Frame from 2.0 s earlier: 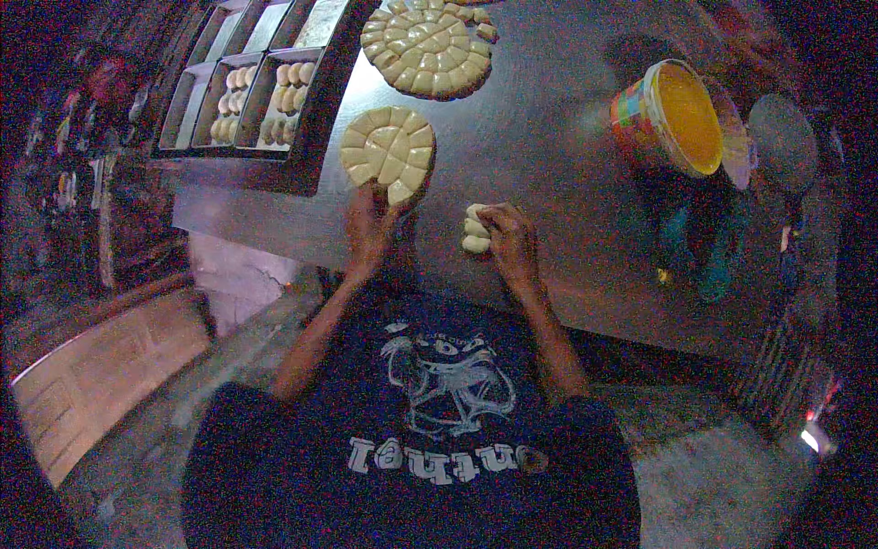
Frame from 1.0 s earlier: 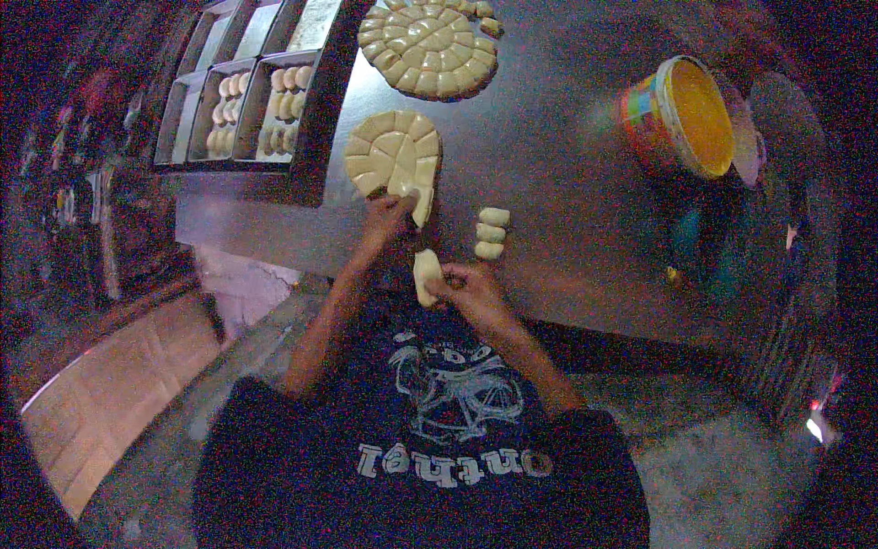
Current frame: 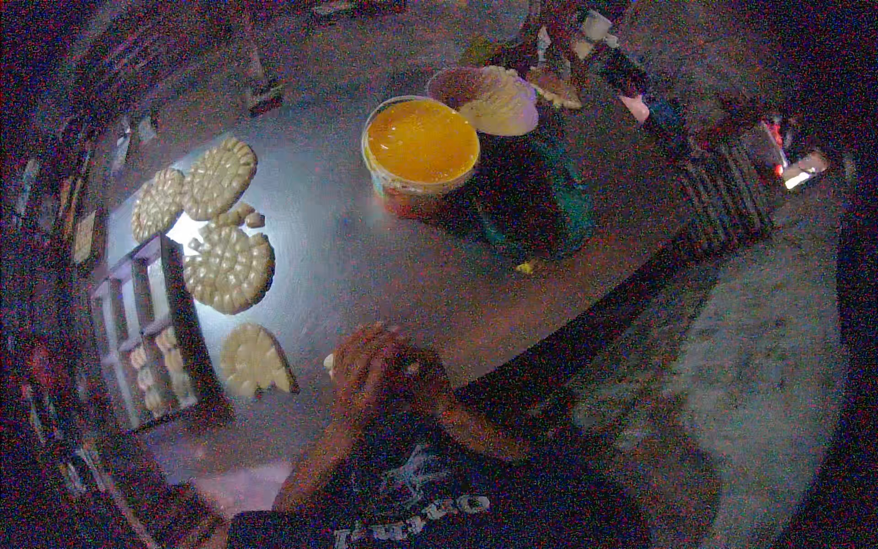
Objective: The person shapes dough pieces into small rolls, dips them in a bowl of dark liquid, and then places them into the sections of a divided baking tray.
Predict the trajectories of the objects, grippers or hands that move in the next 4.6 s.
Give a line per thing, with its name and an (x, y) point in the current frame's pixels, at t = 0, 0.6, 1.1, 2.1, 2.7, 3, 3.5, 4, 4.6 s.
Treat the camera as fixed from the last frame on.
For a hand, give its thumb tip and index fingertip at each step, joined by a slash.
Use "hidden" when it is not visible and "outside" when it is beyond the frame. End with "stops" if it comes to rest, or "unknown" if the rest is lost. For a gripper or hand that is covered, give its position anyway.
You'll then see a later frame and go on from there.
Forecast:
pale dough piece: (410, 368) (554, 231) (486, 132) (481, 144) (482, 161) (455, 246) (379, 288) (388, 320) (363, 300)
left hand: (401, 366)/(394, 344) (495, 294)/(484, 279) (309, 402)/(302, 386) (348, 396)/(340, 378) (451, 226)/(460, 224) (432, 273)/(440, 271) (370, 302)/(361, 289) (358, 300)/(371, 295) (351, 309)/(352, 285)
right hand: (378, 381)/(375, 337) (565, 234)/(546, 204) (490, 135)/(477, 132) (474, 135)/(463, 138) (503, 170)/(472, 130) (472, 257)/(456, 202) (416, 322)/(385, 309) (425, 314)/(402, 300) (374, 307)/(374, 280)

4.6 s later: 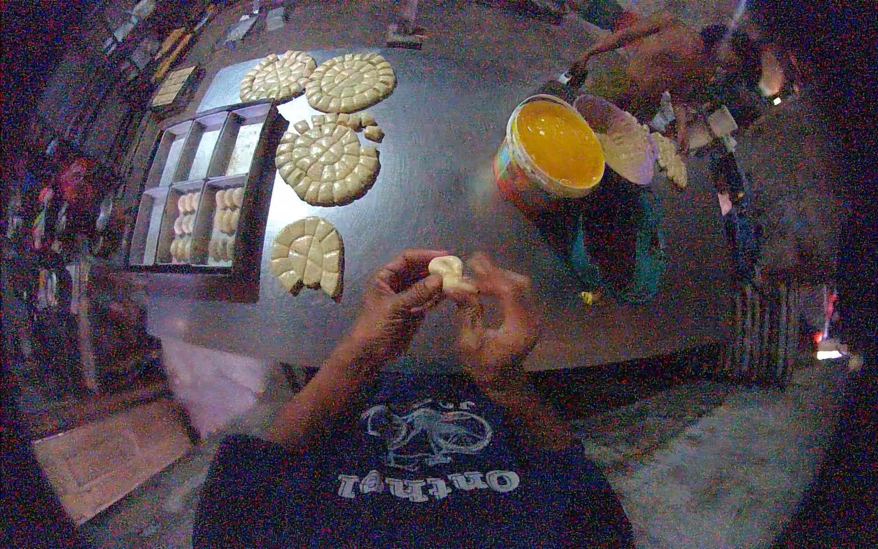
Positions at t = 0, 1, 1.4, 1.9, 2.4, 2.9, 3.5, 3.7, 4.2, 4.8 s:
pale dough piece: (449, 273) (460, 279) (453, 291) (422, 278) (421, 301) (419, 313) (427, 325) stops
pale dough piece: hidden (331, 284) (331, 284) (331, 284) (331, 284) (331, 284) (319, 285) (349, 300) (394, 336) (574, 312)
left hand: (436, 277)/(443, 256) (451, 269)/(461, 267) (447, 299)/(451, 290) (430, 280)/(418, 243) (361, 281)/(349, 244) (282, 304)/(278, 287) (312, 326)/(307, 300) (336, 291)/(343, 271) (370, 288)/(379, 280) (602, 335)/(616, 309)
right hand: (463, 284)/(475, 262) (467, 294)/(465, 280) (457, 293)/(461, 281) (443, 284)/(443, 271) (431, 308)/(425, 290) (421, 288)/(420, 277) (336, 291)/(338, 282) (364, 309)/(373, 300) (403, 357)/(391, 327) (557, 334)/(545, 314)

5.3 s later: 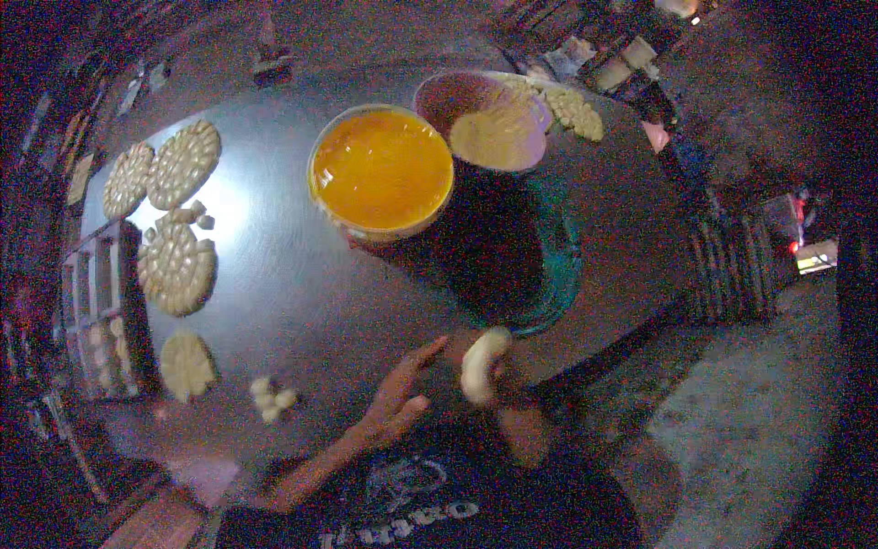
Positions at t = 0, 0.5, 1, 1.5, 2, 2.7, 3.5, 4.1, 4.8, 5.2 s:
pale dough piece: (484, 365) (487, 157) (495, 162) (489, 138) (349, 351) (265, 433) (235, 423) (255, 415) (257, 408) (277, 414)
left hand: (441, 398)/(448, 355) (241, 385)/(237, 373) (256, 376)/(250, 362) (254, 373)/(255, 362) (327, 355)/(352, 345) (259, 425)/(264, 415) (234, 414)/(242, 394) (250, 398)/(267, 386) (255, 409)/(245, 386) (268, 422)/(244, 378)
right hand: (474, 320)/(466, 300) (486, 161)/(477, 157) (484, 169)/(470, 171) (501, 142)/(481, 128) (366, 369)/(357, 292) (293, 421)/(284, 404) (249, 423)/(243, 405) (268, 430)/(250, 422) (277, 397)/(278, 391) (299, 403)/(288, 394)

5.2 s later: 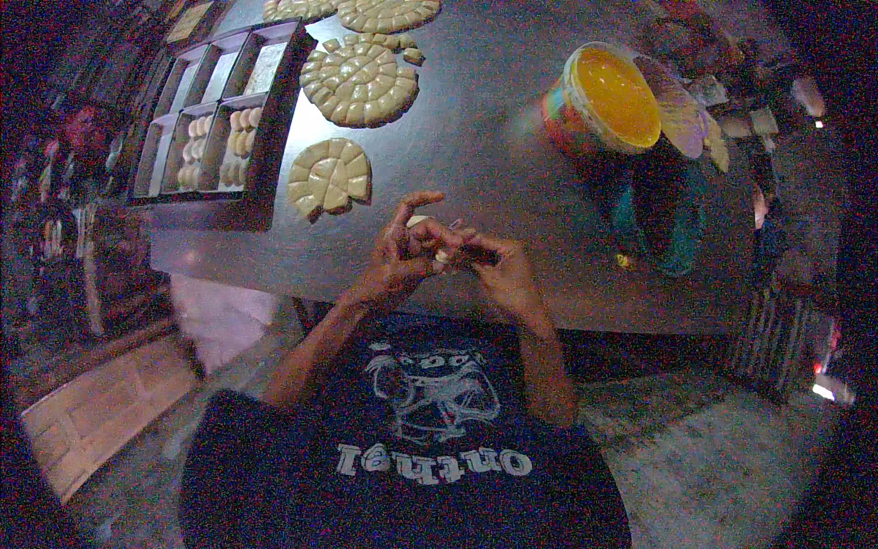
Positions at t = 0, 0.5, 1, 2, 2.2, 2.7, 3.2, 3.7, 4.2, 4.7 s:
pale dough piece: (309, 210) (308, 208) (317, 240) (576, 223) (631, 224) (676, 213) (636, 78) (614, 63) (658, 62) (596, 180)
left hand: (448, 253)/(437, 198) (316, 215)/(307, 206) (326, 257)/(323, 253) (555, 252)/(559, 215) (635, 256)/(640, 217) (664, 241)/(661, 233) (444, 183)/(439, 183) (459, 175)/(451, 173) (549, 167)/(546, 174) (538, 198)/(548, 208)
right hand: (459, 260)/(451, 246) (441, 272)/(446, 254) (340, 254)/(344, 235) (510, 258)/(505, 234) (553, 264)/(550, 239) (642, 233)/(634, 203) (629, 73)/(629, 69) (603, 59)/(604, 56) (652, 76)/(643, 51) (576, 212)/(581, 154)

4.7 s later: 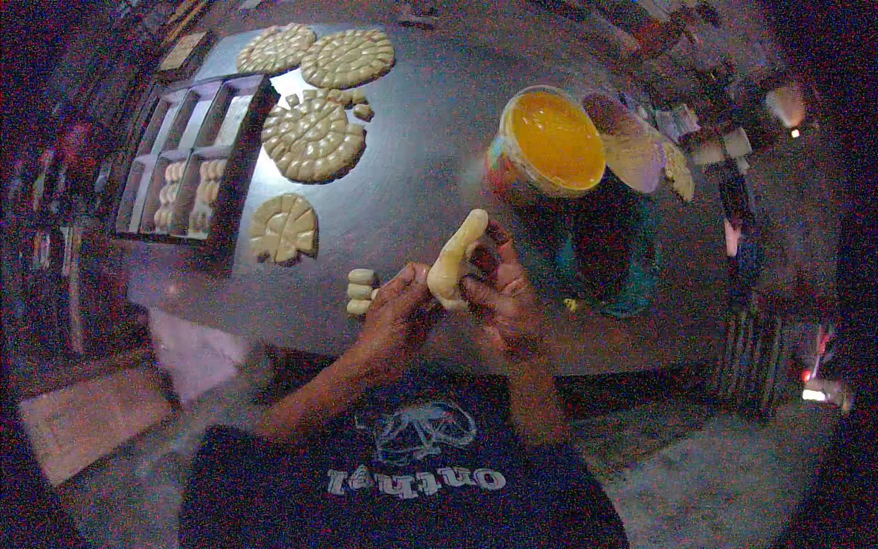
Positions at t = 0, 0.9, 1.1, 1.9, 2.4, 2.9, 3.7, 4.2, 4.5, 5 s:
pale dough piece: (457, 259) (373, 294) (369, 310) (367, 289) (374, 280) (385, 299) (388, 284) (388, 299) stops
pale dough piece: hidden hidden hidden (258, 245) (258, 245) (258, 245) (258, 245) (258, 245) (253, 254) (246, 292)
left hand: (420, 270)/(436, 279) (367, 292)/(359, 279) (364, 310)/(363, 293) (358, 295)/(368, 279) (366, 277)/(383, 271) (377, 307)/(383, 299) (325, 262)/(314, 229) (256, 263)/(249, 254) (251, 247)/(247, 244) (268, 227)/(259, 225)
right hand: (461, 285)/(482, 221) (393, 317)/(388, 290) (394, 306)/(389, 284) (369, 299)/(375, 276) (387, 309)/(377, 294) (384, 297)/(389, 279) (397, 293)/(393, 280) (327, 284)/(322, 271) (268, 264)/(260, 248) (260, 296)/(249, 285)

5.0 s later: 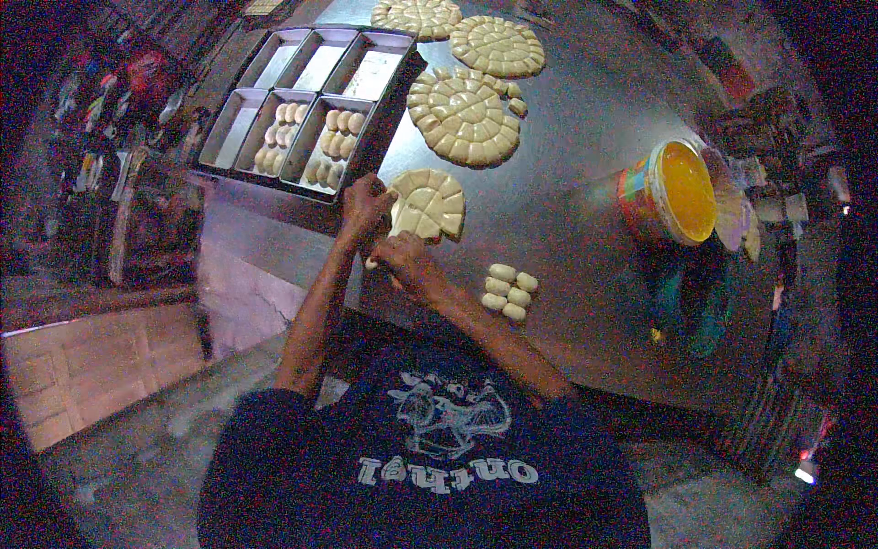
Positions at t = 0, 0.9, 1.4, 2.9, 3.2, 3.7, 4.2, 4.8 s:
pale dough piece: (376, 259) (548, 298) (644, 320) (699, 224) (664, 260) (586, 271) (601, 290) (598, 292)
left hand: (393, 195)/(379, 191) (571, 243)/(554, 205) (647, 327)/(646, 303) (616, 280)/(612, 278) (655, 284)/(646, 279) (566, 256)/(567, 263) (589, 287)/(583, 278) (587, 271)/(589, 276)
right hand: (388, 265)/(377, 251) (565, 272)/(563, 254) (644, 294)/(635, 279) (707, 239)/(688, 203) (672, 281)/(664, 229) (593, 298)/(603, 268) (606, 298)/(609, 268) (609, 299)/(616, 275)

